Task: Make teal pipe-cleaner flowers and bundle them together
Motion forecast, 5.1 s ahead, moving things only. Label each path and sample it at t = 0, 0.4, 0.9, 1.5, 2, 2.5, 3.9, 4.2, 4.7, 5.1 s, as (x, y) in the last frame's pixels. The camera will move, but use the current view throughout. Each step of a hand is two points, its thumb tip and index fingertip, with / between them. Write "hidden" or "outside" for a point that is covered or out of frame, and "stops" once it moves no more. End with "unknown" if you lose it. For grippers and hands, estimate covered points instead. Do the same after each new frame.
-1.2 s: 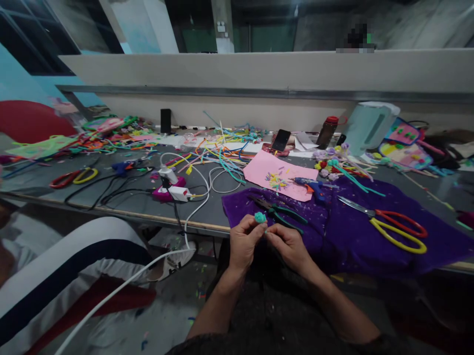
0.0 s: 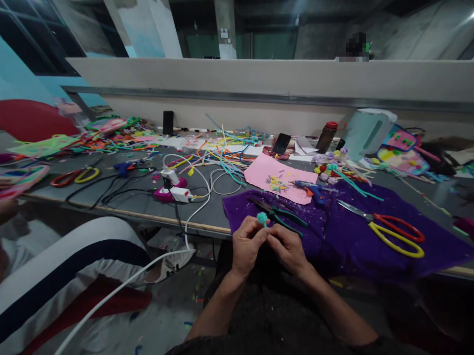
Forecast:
teal pipe-cleaner flower: (264, 223) (266, 223) (264, 224) (270, 222) (271, 221) (273, 219) (269, 224) (270, 221) (266, 224) (268, 218)
left hand: (269, 230)/(269, 227) (268, 228)/(270, 224) (267, 226)/(267, 228) (273, 225)/(276, 224) (272, 225)/(274, 229) (275, 226)/(275, 226) (270, 225)/(271, 226) (271, 225)/(273, 220) (269, 224)/(269, 225) (277, 224)/(278, 221)
right hand: (268, 238)/(266, 242) (272, 233)/(270, 242) (270, 236)/(268, 246) (275, 233)/(271, 242) (273, 236)/(272, 245) (275, 233)/(274, 244) (271, 235)/(270, 242) (274, 232)/(272, 243) (270, 235)/(267, 244) (277, 231)/(276, 240)

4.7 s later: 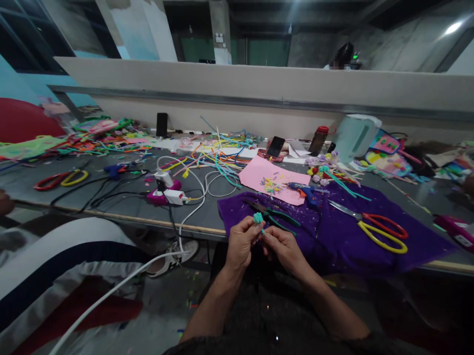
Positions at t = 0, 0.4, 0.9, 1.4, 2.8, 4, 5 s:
teal pipe-cleaner flower: (261, 225) (262, 218) (264, 198) (253, 186) (251, 204) (251, 203) (252, 210)
blue hot glue gun: (304, 191) (304, 191) (304, 191) (304, 191) (304, 191) (321, 178) (299, 181)
left hand: (263, 225)/(263, 226) (271, 224)/(272, 221) (267, 180)/(268, 184) (268, 167)/(268, 173) (258, 193)/(258, 194) (257, 195)/(257, 194) (257, 200)/(257, 200)
right hand: (265, 235)/(262, 244) (271, 231)/(270, 240) (275, 230)/(275, 242) (298, 201)/(298, 209) (305, 193)/(304, 196) (328, 179)/(324, 181) (377, 232)/(370, 218)

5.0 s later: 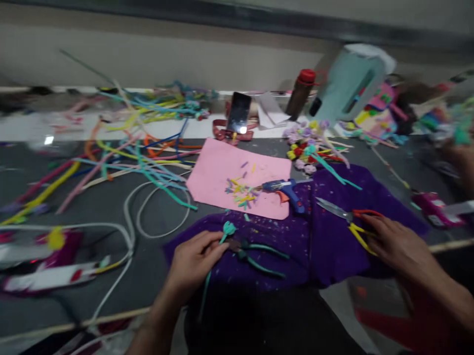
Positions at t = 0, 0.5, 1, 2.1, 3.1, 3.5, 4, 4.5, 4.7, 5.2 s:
teal pipe-cleaner flower: (221, 245) (209, 257) (167, 292) (138, 350) stops
teal pipe cleaner: (157, 183) (157, 183) (157, 183) (157, 183) (149, 195) (175, 174) (177, 113) (198, 293) (211, 284) (209, 288)
red and yellow scissors: (357, 225) (344, 224) (327, 222) (300, 214) (302, 214) (302, 222) (290, 214) (289, 220) (283, 231) (273, 226)
left hand: (224, 248)/(225, 240) (220, 256)/(222, 241) (179, 246)/(187, 244) (165, 206)/(166, 189) (179, 202)/(180, 205) (166, 183)/(168, 179) unknown

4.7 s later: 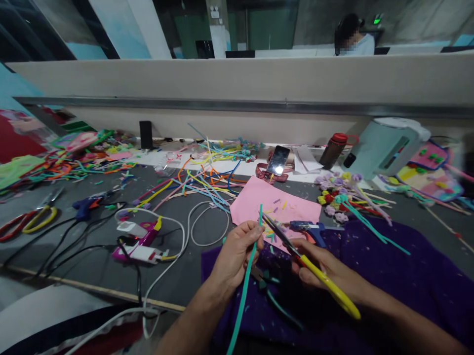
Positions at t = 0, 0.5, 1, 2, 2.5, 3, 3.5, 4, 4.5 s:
teal pipe cleaner: (245, 281) (241, 287) (236, 288) (229, 275) (232, 273) (227, 275) (225, 273) (228, 268) (233, 269)
red and yellow scissors: (307, 262) (299, 256) (291, 248) (280, 219) (283, 220) (283, 225) (281, 231) (278, 223) (281, 235)
left hand: (262, 227)/(260, 239) (264, 235)/(261, 241) (261, 228)/(258, 235) (257, 219)/(255, 232) (260, 222)/(257, 234) (258, 216)/(260, 219) (259, 215)/(255, 225) (254, 220)/(255, 229) (255, 214)/(257, 222)
right hand: (296, 274)/(285, 249) (289, 265)/(279, 250) (279, 256)/(274, 244) (269, 219)/(273, 227) (270, 220)/(278, 227) (272, 228)/(276, 236) (266, 229)/(268, 234) (264, 226)/(269, 229) (265, 239)/(269, 237)

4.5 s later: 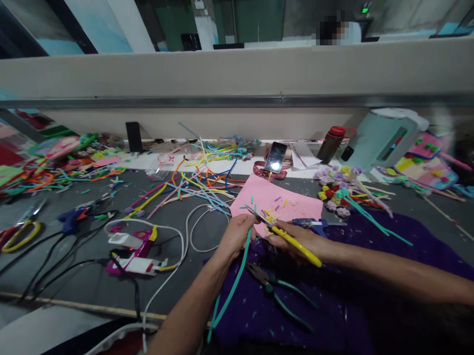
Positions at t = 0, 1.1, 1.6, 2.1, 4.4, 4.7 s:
teal pipe cleaner: (238, 276) (240, 265) (244, 266) (244, 260) (251, 254) (252, 246)
left hand: (258, 216)/(260, 224) (258, 219)/(260, 225) (260, 218)/(261, 227) (258, 221)/(260, 228) (263, 220)/(262, 230) (263, 225)/(262, 233)
right hand: (271, 242)/(274, 239) (274, 239)/(281, 243) (269, 230)/(274, 239) unknown

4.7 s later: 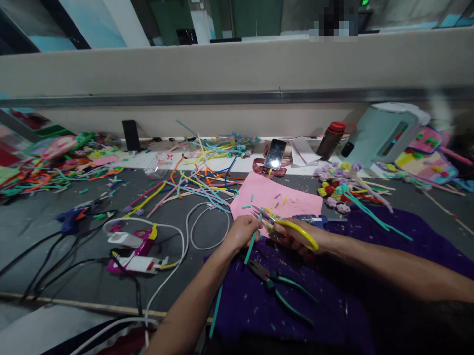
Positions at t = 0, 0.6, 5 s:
teal pipe-cleaner flower: (219, 296) (219, 296) (217, 277)
left hand: (263, 223)/(262, 230) (259, 216)/(259, 224) (226, 255)/(224, 262)

